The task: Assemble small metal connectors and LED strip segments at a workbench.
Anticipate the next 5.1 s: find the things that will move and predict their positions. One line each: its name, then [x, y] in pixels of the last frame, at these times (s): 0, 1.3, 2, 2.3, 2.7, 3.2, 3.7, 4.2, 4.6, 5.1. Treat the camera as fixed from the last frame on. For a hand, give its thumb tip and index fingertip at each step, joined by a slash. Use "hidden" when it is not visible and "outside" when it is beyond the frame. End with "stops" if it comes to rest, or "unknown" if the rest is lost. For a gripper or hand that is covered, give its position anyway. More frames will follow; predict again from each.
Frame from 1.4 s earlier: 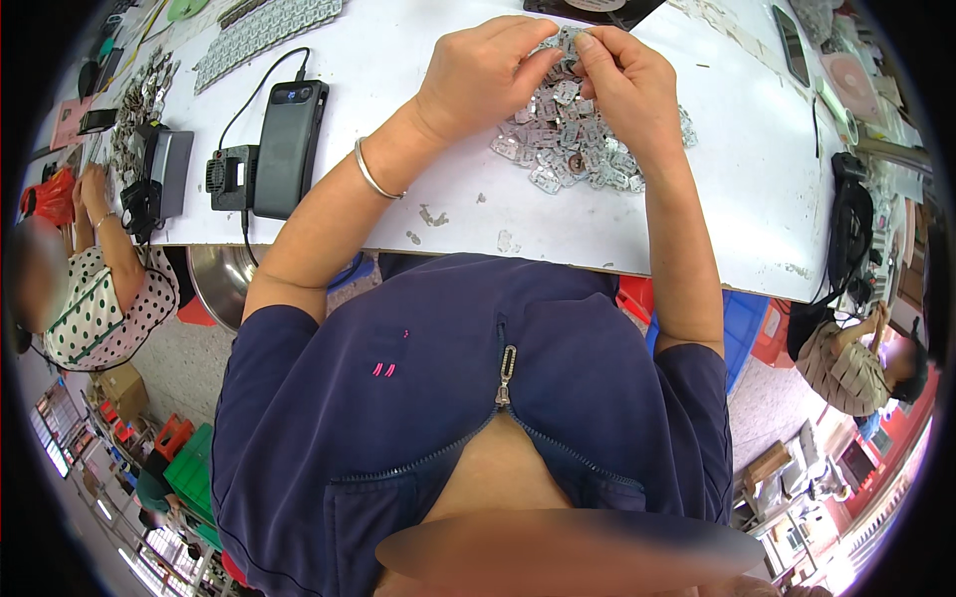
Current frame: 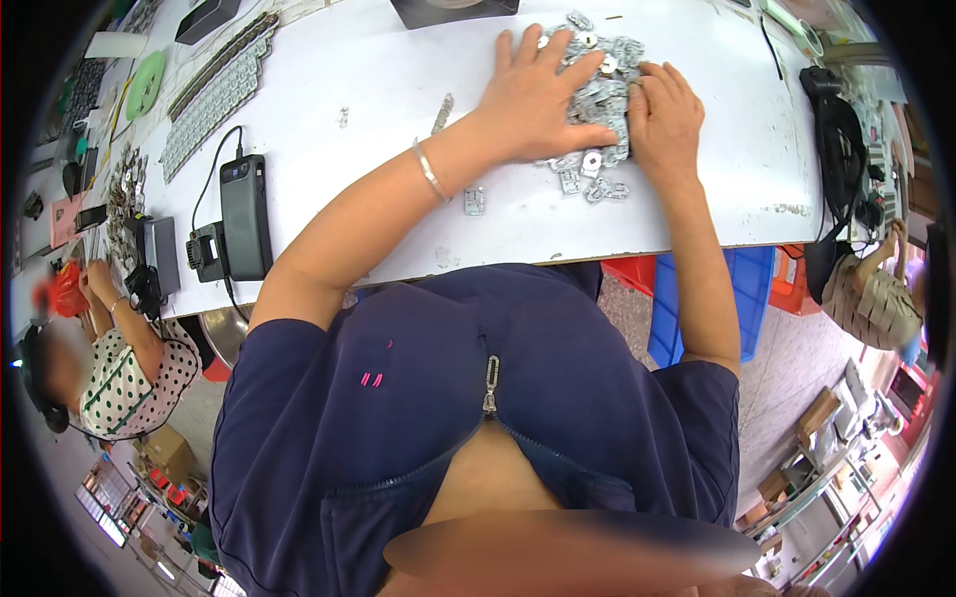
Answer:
pile of small silver LED segments: [595, 107] [641, 101] stops
long strip of LED segments: [218, 119] [218, 119] [218, 119] [218, 119] [218, 119] [211, 129] [216, 117] [212, 121] [262, 125] [406, 154]
left hand: [604, 135]/[599, 55] [253, 43]/[241, 26] [273, 52]/[269, 35] [267, 59]/[264, 41] [243, 80]/[213, 76] [248, 97]/[236, 80] [227, 95]/[227, 89] [233, 89]/[230, 78] [206, 42]/[215, 14] [494, 144]/[501, 134]
right hand: [633, 90]/[637, 81] [759, 277]/[759, 262] [700, 233]/[702, 234] [686, 225]/[696, 226] [768, 286]/[759, 271] [770, 242]/[759, 222] [775, 230]/[763, 206] [768, 223]/[753, 200] [755, 208]/[738, 185] [575, 142]/[560, 136]

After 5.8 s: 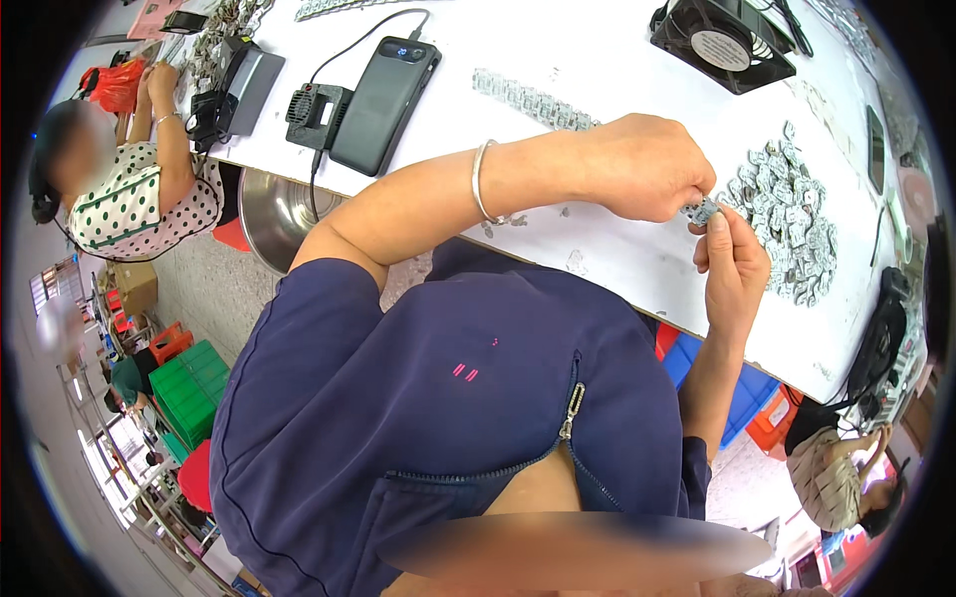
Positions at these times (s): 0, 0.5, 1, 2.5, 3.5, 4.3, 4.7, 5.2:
long strip of LED segments: [590, 131] [582, 152] [592, 100] [613, 79] [630, 86] [630, 96] [629, 97] [633, 108]
small silver LED segment: [702, 212] [701, 186] [736, 164] [739, 111] [749, 124] hidden hidden hidden
left hand: [692, 201]/[688, 198] [684, 185]/[669, 181] [709, 155]/[719, 142] [714, 121]/[725, 95] [724, 127]/[735, 113] [706, 161]/[770, 126] [716, 164]/[764, 139] [693, 156]/[682, 161]
right hand: [718, 216]/[703, 209] [707, 188]/[692, 190] [740, 167]/[724, 162] [748, 117]/[733, 111] [756, 127]/[739, 124] [732, 151]/[718, 144] [723, 145]/[709, 147] [732, 149]/[713, 151]

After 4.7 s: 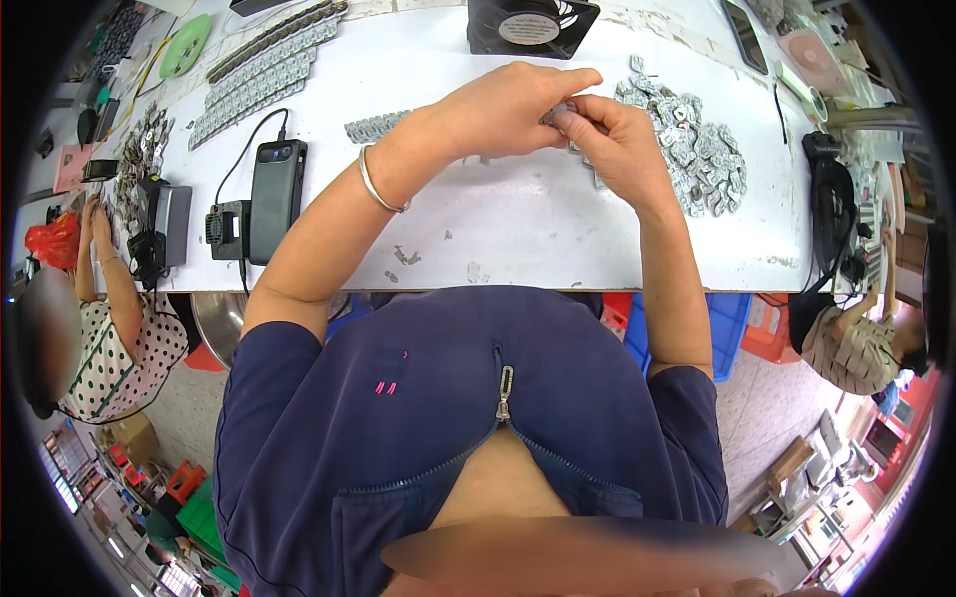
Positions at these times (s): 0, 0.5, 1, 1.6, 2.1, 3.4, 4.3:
long strip of LED segments: [457, 116] [463, 124] [443, 96] [442, 78] [449, 78] [462, 120] [450, 101]
small silver LED segment: hidden [564, 117] [559, 93] [562, 63] [558, 58] hidden hidden
left hand: [563, 133]/[597, 87] [533, 137]/[528, 146] [533, 96]/[548, 74] [536, 69]/[544, 43] [543, 73]/[545, 53] [551, 152]/[583, 105] [536, 84]/[549, 56]
right hand: [562, 113]/[555, 121] [569, 112]/[555, 123] [567, 93]/[559, 99] [568, 66]/[561, 70] [567, 58]/[556, 68] [556, 123]/[555, 131] [571, 87]/[561, 95]

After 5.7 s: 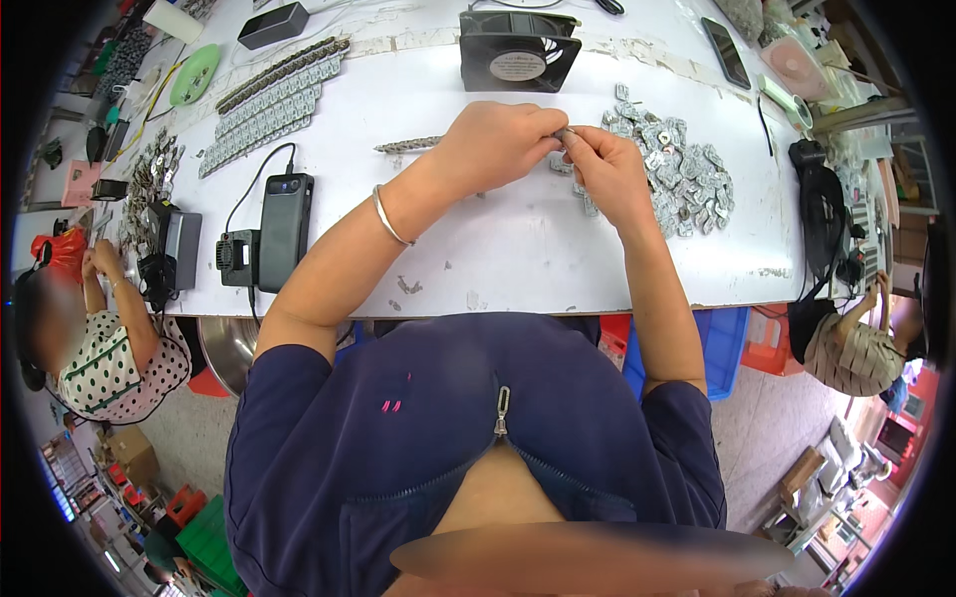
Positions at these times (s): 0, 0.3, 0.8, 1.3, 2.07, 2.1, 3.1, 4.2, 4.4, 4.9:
long strip of LED segments: [466, 140] [466, 147] [448, 155] [462, 147] [449, 127] [449, 127] [458, 123] [465, 154] [470, 163] [447, 135]
small silver LED segment: hidden hidden hidden [551, 137] [544, 115] [544, 115] [546, 95] [540, 213] stops
small silver LED segment: hidden hidden hidden hidden hidden hidden hidden hidden [552, 144] [545, 122]
left hand: [550, 141]/[554, 121] [551, 160]/[570, 114] [533, 184]/[569, 119] [531, 155]/[513, 159] [521, 120]/[532, 98] [520, 119]/[531, 99] [528, 111]/[531, 94] [535, 173]/[563, 124] [531, 158]/[521, 157] [516, 122]/[529, 98]
right hand: [569, 133]/[559, 139] [571, 143]/[556, 138] [542, 148]/[537, 152] [553, 137]/[547, 144] [552, 115]/[544, 124] [551, 114]/[544, 123] [552, 95]/[544, 106] [544, 152]/[540, 157] [553, 142]/[549, 152] [551, 119]/[541, 130]

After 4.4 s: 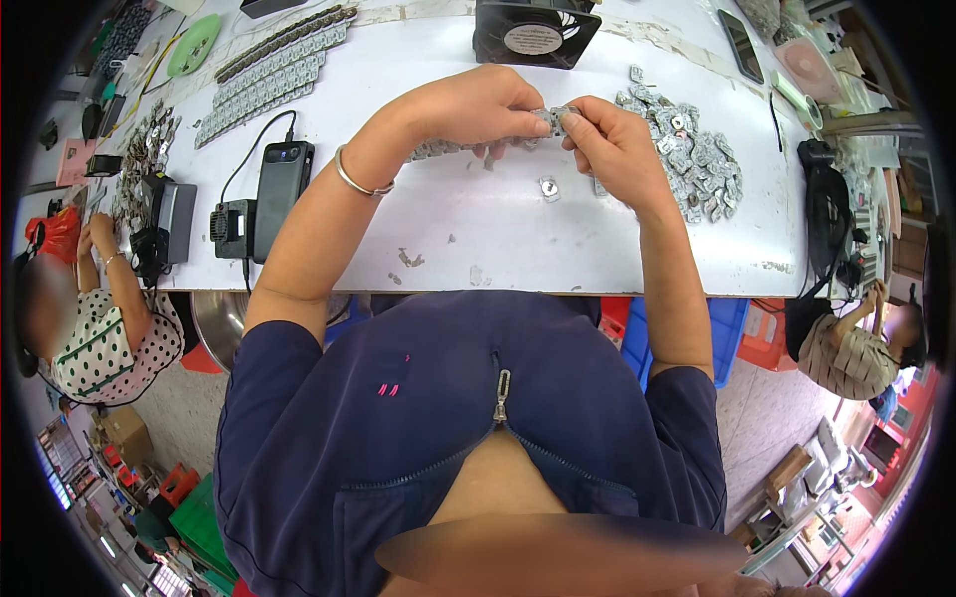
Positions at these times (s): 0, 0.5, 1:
long strip of LED segments: [478, 134] [455, 105] [455, 93]
small silver LED segment: [563, 119] [557, 97] [548, 83]
left hand: [541, 132]/[530, 130] [527, 95]/[541, 72] [521, 86]/[534, 66]
right hand: [565, 117]/[559, 127] [563, 94]/[553, 104] [552, 81]/[547, 89]

